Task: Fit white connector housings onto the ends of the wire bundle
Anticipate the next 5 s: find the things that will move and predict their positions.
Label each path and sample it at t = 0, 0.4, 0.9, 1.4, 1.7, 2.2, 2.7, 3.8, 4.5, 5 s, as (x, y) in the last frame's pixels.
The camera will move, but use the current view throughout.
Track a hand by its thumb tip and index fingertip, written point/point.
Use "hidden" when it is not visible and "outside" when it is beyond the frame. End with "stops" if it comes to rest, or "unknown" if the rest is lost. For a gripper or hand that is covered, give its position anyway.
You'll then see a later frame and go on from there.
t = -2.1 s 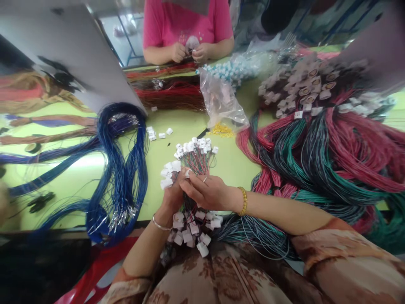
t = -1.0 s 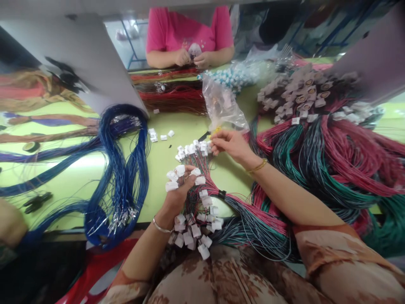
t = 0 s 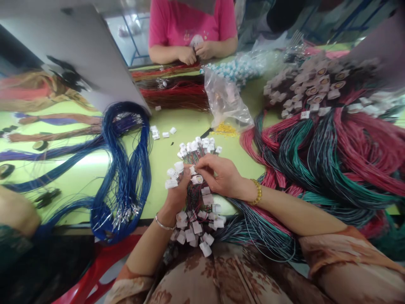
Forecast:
left hand: (190, 169)/(194, 170) (191, 167)/(193, 170) (191, 167)/(193, 170) (192, 167)/(192, 172) (190, 166)/(189, 169) (190, 168)/(193, 170) (200, 176)/(200, 167) (196, 175)/(185, 172) (195, 174)/(185, 174) (192, 174)/(193, 173)
right hand: (200, 169)/(197, 173) (198, 169)/(203, 169) (196, 167)/(207, 163) (199, 169)/(201, 170) (195, 190)/(187, 185) (230, 137)/(227, 138) (222, 136)/(222, 134) (200, 166)/(200, 169) (197, 184)/(184, 176) (228, 135)/(225, 136)

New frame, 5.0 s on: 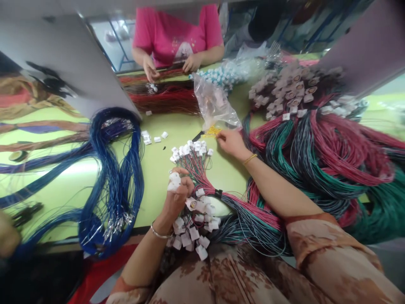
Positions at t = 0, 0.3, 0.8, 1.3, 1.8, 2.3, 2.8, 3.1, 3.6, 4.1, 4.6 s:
left hand: (185, 177)/(186, 177) (185, 171)/(185, 178) (181, 172)/(187, 171) (182, 172)/(185, 177) (179, 173)/(182, 176) (184, 173)/(179, 182) (179, 176)/(188, 178) (197, 180)/(189, 185) (185, 170)/(186, 181) (180, 171)/(187, 185) (178, 170)/(185, 173)
right hand: (219, 138)/(216, 139) (218, 138)/(217, 139) (193, 160)/(191, 161) (191, 171)/(191, 177) (192, 175)/(187, 180) (188, 179)/(177, 171) (231, 139)/(229, 139) (229, 137)/(226, 138) (211, 138)/(215, 138) (192, 161)/(194, 160) (191, 165)/(190, 163)

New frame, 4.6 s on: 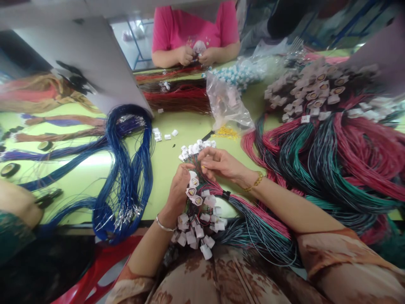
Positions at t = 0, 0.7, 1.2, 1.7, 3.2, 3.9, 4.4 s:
left hand: (188, 167)/(194, 172) (192, 172)/(194, 173) (192, 173)/(192, 173) (189, 173)/(190, 177) (167, 149)/(166, 141) (200, 161)/(195, 153) (197, 163)/(200, 169)
right hand: (200, 163)/(200, 162) (201, 168)/(199, 171) (202, 172)/(204, 176) (200, 189)/(187, 172) (194, 171)/(199, 162) (212, 156)/(208, 155) (236, 142)/(237, 143)

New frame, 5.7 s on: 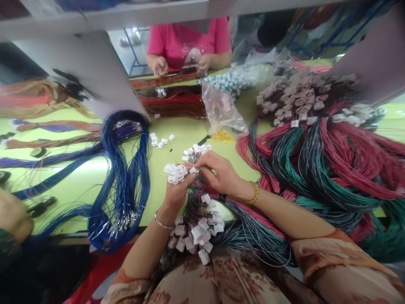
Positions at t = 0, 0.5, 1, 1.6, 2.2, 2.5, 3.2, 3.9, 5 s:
right hand: (201, 167)/(197, 171) (202, 168)/(204, 169) (202, 170)/(205, 170) (202, 165)/(198, 165) (232, 143)/(231, 144) (220, 143)/(221, 140) (204, 159)/(201, 156) (203, 166)/(192, 170) (199, 185)/(183, 174)

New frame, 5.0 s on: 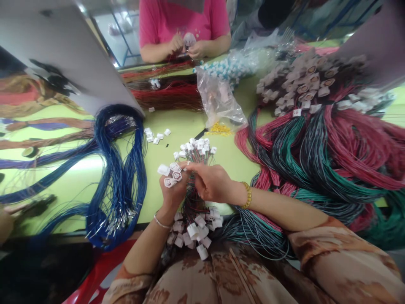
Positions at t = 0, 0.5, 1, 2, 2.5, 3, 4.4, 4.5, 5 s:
left hand: (189, 169)/(189, 166) (187, 165)/(184, 158) (191, 168)/(189, 164) (192, 172)/(188, 164) (189, 170)/(194, 174) unknown
right hand: (195, 182)/(178, 171) (230, 136)/(227, 135) (223, 134)/(222, 133) (198, 164)/(195, 168) (206, 147)/(201, 147) (207, 135)/(205, 137) (199, 160)/(196, 162) (199, 162)/(195, 166) (196, 164)/(197, 165)

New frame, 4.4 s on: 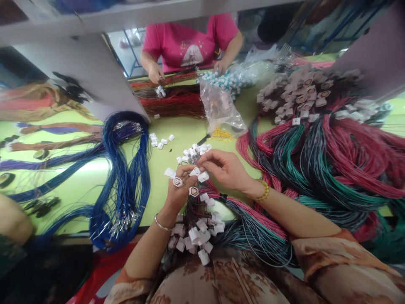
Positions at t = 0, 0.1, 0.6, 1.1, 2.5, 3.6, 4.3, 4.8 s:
right hand: (203, 164)/(200, 166) (202, 166)/(198, 170) (199, 168)/(200, 168) (199, 167)/(204, 167) (205, 133)/(203, 134) (195, 167)/(194, 166) (201, 168)/(201, 171) (203, 166)/(196, 166)

